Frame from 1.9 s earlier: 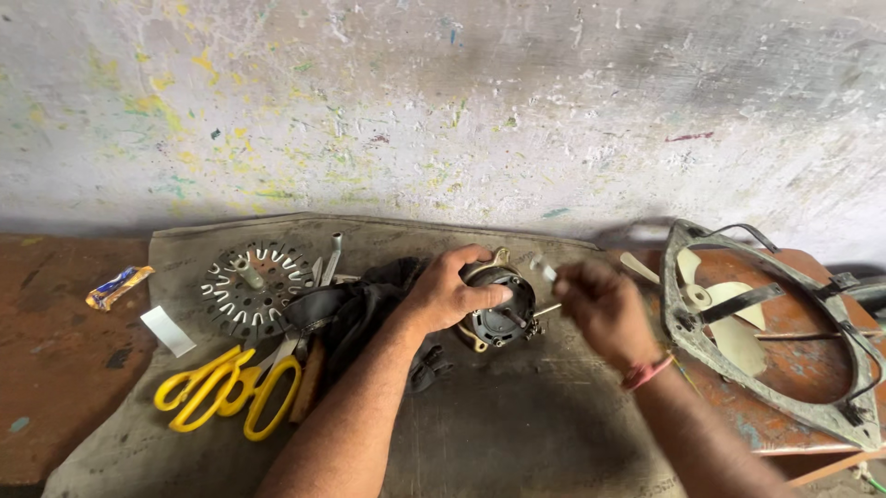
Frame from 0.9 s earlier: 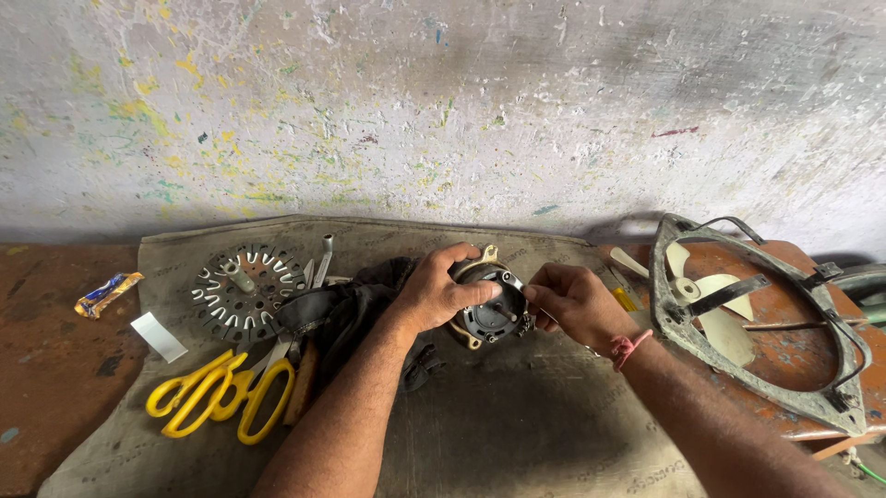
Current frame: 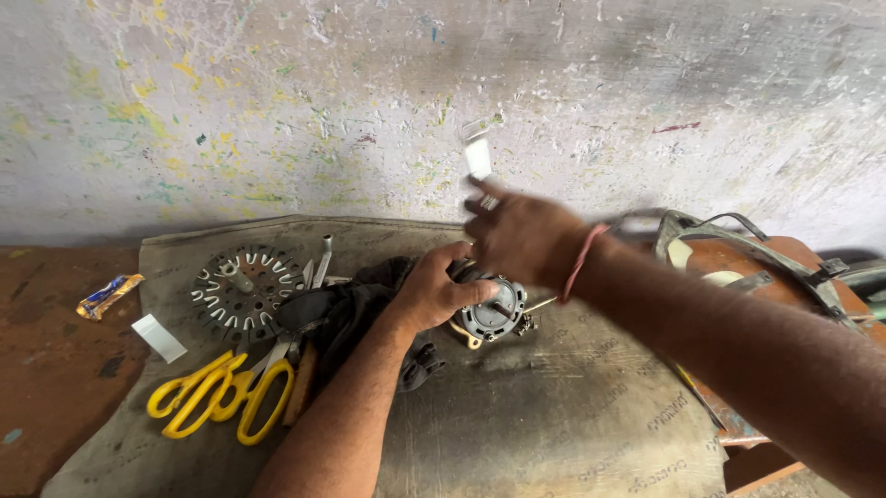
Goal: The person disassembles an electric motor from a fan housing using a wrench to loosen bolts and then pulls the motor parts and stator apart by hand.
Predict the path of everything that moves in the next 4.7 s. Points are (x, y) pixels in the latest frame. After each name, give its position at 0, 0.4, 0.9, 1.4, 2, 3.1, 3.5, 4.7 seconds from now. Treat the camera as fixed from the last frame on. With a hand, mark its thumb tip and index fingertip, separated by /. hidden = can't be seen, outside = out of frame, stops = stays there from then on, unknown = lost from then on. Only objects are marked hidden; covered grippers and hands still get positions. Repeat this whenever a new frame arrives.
round electric fan motor: (490, 304) (483, 319) (479, 323) (484, 304) stops
silver ring wrench: (483, 187) (441, 240) (452, 221) (529, 206) (542, 306) (517, 184) (485, 209) (586, 253)
left hand: (493, 293)/(489, 264) (488, 289)/(480, 285) (490, 287)/(481, 280) (488, 292)/(480, 267) (490, 295)/(481, 265) (491, 296)/(485, 270) (492, 297)/(488, 262) (484, 270)/(481, 263)
right hand: (531, 256)/(483, 259) (500, 294)/(498, 294) (479, 300)/(492, 290) (478, 259)/(474, 259) (527, 292)/(523, 301) (533, 252)/(502, 249) (504, 271)/(494, 265) (542, 275)/(545, 265)

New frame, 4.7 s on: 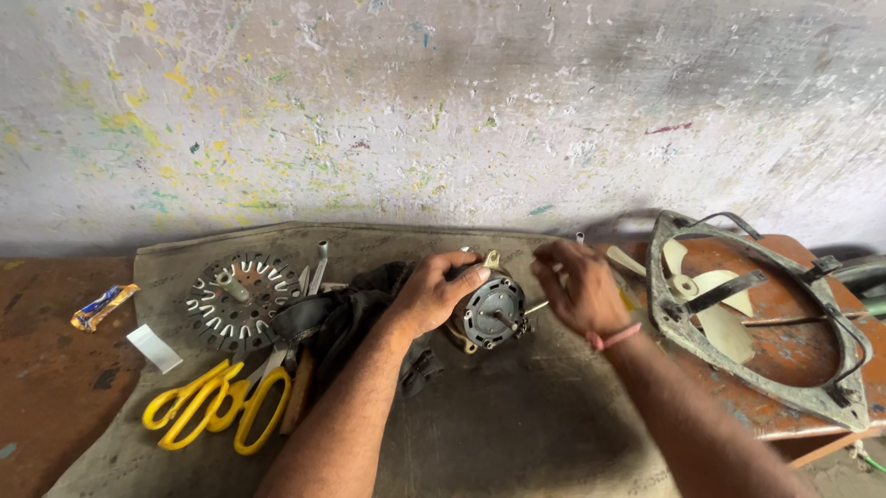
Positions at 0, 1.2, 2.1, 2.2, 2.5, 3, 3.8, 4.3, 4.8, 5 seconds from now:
left hand: (484, 273)/(482, 266) (478, 264)/(478, 263) stops
right hand: (543, 277)/(546, 267) (501, 278)/(514, 266) (511, 279)/(507, 271) (505, 282)/(513, 264) (505, 274)/(511, 263) (501, 277)/(515, 265) (513, 280)/(506, 272) (511, 278)/(509, 268) (504, 278)/(517, 270) (513, 281)/(509, 269)

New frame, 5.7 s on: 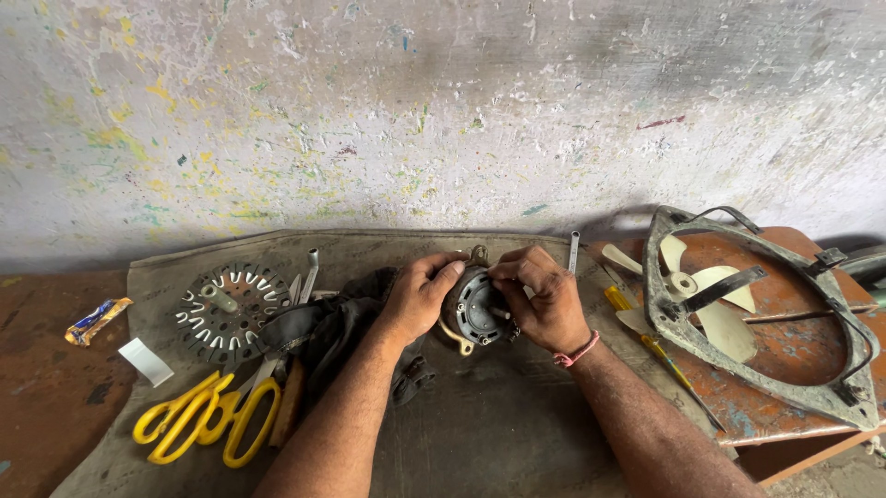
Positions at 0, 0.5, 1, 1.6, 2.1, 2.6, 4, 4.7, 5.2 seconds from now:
left hand: (460, 265)/(468, 260) (464, 266)/(471, 259) (472, 272)/(474, 259) (441, 246)/(464, 251) (441, 250)/(462, 259) (450, 277)/(457, 260) (477, 267)/(482, 256) stops
right hand: (498, 282)/(495, 273) (509, 276)/(512, 272) (504, 280)/(508, 279) (513, 289)/(517, 285) (515, 287)/(519, 284) (517, 287)/(520, 282) (518, 274)/(517, 270) (530, 271)/(535, 261) (532, 269)/(533, 265)

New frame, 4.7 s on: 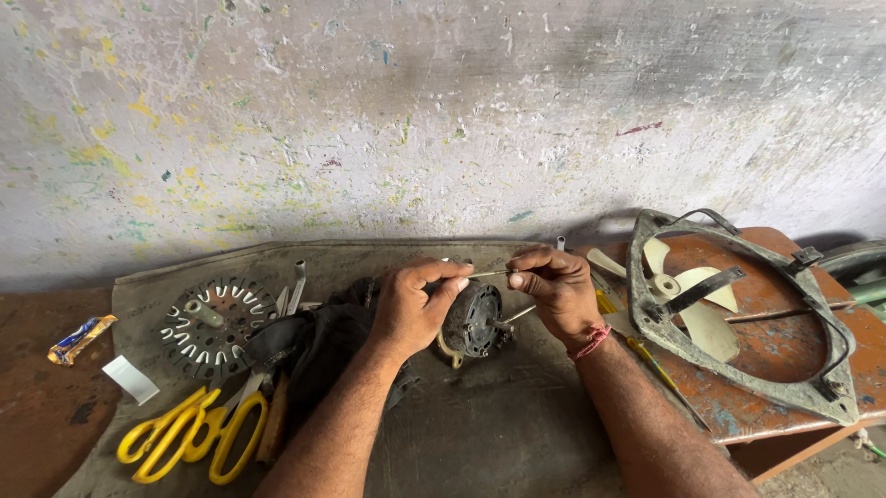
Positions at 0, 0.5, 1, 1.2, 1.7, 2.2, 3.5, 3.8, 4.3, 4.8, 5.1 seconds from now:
round electric fan motor: (471, 318) (472, 321) (472, 321) (472, 321) (472, 321) (472, 321) (469, 311) (459, 297) (459, 298) (454, 308) (451, 305)
silver ring wrench: (561, 245) (561, 245) (561, 245) (561, 245) (561, 245) (561, 245) (560, 265) (554, 267) (555, 273) (562, 274) (545, 270)
long thin metal bolt: (490, 273) (490, 275) (493, 281) (492, 284) (491, 284) (501, 275) (532, 331) stops
left hand: (464, 282)/(468, 274) (464, 281)/(467, 274) (466, 286)/(469, 282) (467, 287)/(470, 281) (467, 289)/(469, 282) (474, 295)/(474, 273) (446, 319)/(432, 267) (440, 274)/(430, 260) (471, 323)/(434, 256) (451, 309)/(444, 263) (449, 299)/(444, 266)
right hand: (514, 279)/(518, 268) (515, 276)/(516, 272) (527, 271)/(525, 269) (512, 264)/(505, 262) (517, 264)/(503, 264) (539, 254)/(532, 255) (556, 273)/(566, 262) (548, 279)/(568, 266) (549, 281)/(561, 277) (553, 274)/(564, 271) (540, 258)/(535, 249)

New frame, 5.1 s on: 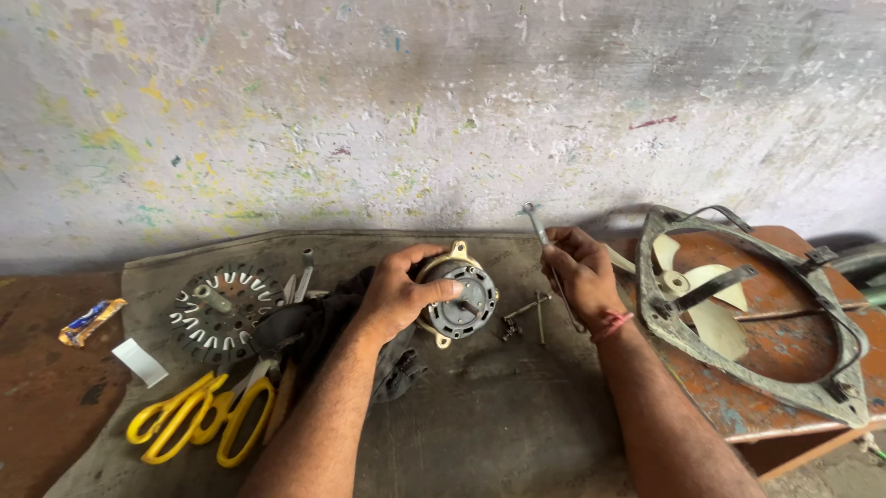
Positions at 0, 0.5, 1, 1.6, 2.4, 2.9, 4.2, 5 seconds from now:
silver ring wrench: (552, 263) (517, 286) (506, 285) (555, 238) (549, 230) (537, 306) (485, 276) (460, 207)
left hand: (455, 290)/(451, 257) (453, 284)/(446, 257) (455, 281)/(446, 256) (448, 276)/(445, 252) (446, 279)/(445, 254) (451, 281)/(446, 256) (447, 295)/(450, 257) (466, 310)/(460, 259)
right hand: (547, 251)/(542, 242) (508, 285)/(506, 287) (498, 284)/(501, 290) (548, 252)/(551, 247) (547, 248)/(550, 237) (509, 273)/(503, 286) (489, 285)/(494, 293) (477, 281)/(494, 276)

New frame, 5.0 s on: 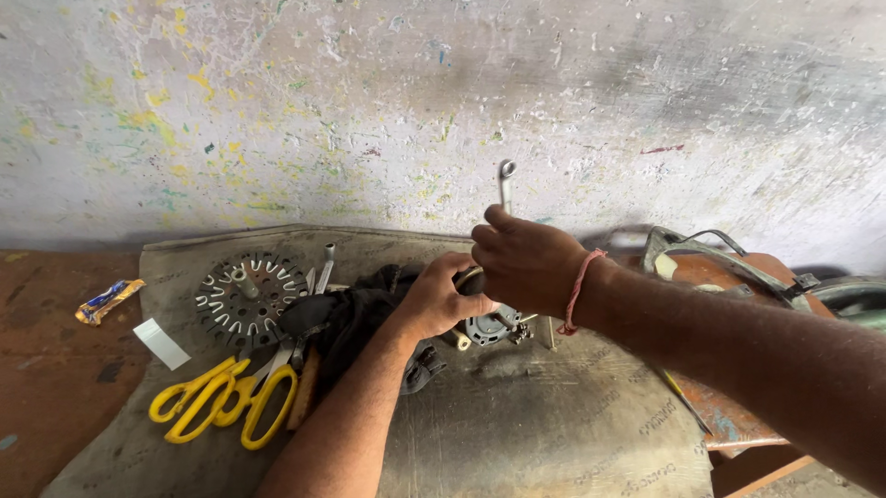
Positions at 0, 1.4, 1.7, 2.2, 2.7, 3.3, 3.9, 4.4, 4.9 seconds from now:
round electric fan motor: (485, 310) (488, 300) (488, 299) (491, 305) (493, 289) (498, 295) stops
silver ring wrench: (507, 212) (542, 299) (563, 204) (545, 188) (560, 263) (542, 272) (573, 265) stops
left hand: (496, 309)/(488, 262) (494, 296)/(483, 259) (495, 300)/(488, 269) (498, 307)/(496, 287) (508, 289)/(484, 257) (506, 270)/(485, 257) (506, 282)/(487, 258) (501, 274)/(485, 259) (501, 274)/(484, 259)
right hand: (513, 282)/(530, 278) (524, 281)/(526, 296) (520, 270)/(532, 267) (551, 260)/(529, 256) (540, 269)/(527, 261) (542, 255)/(545, 268) (524, 278)/(532, 284) (525, 274)/(532, 284) (531, 273)/(538, 283)

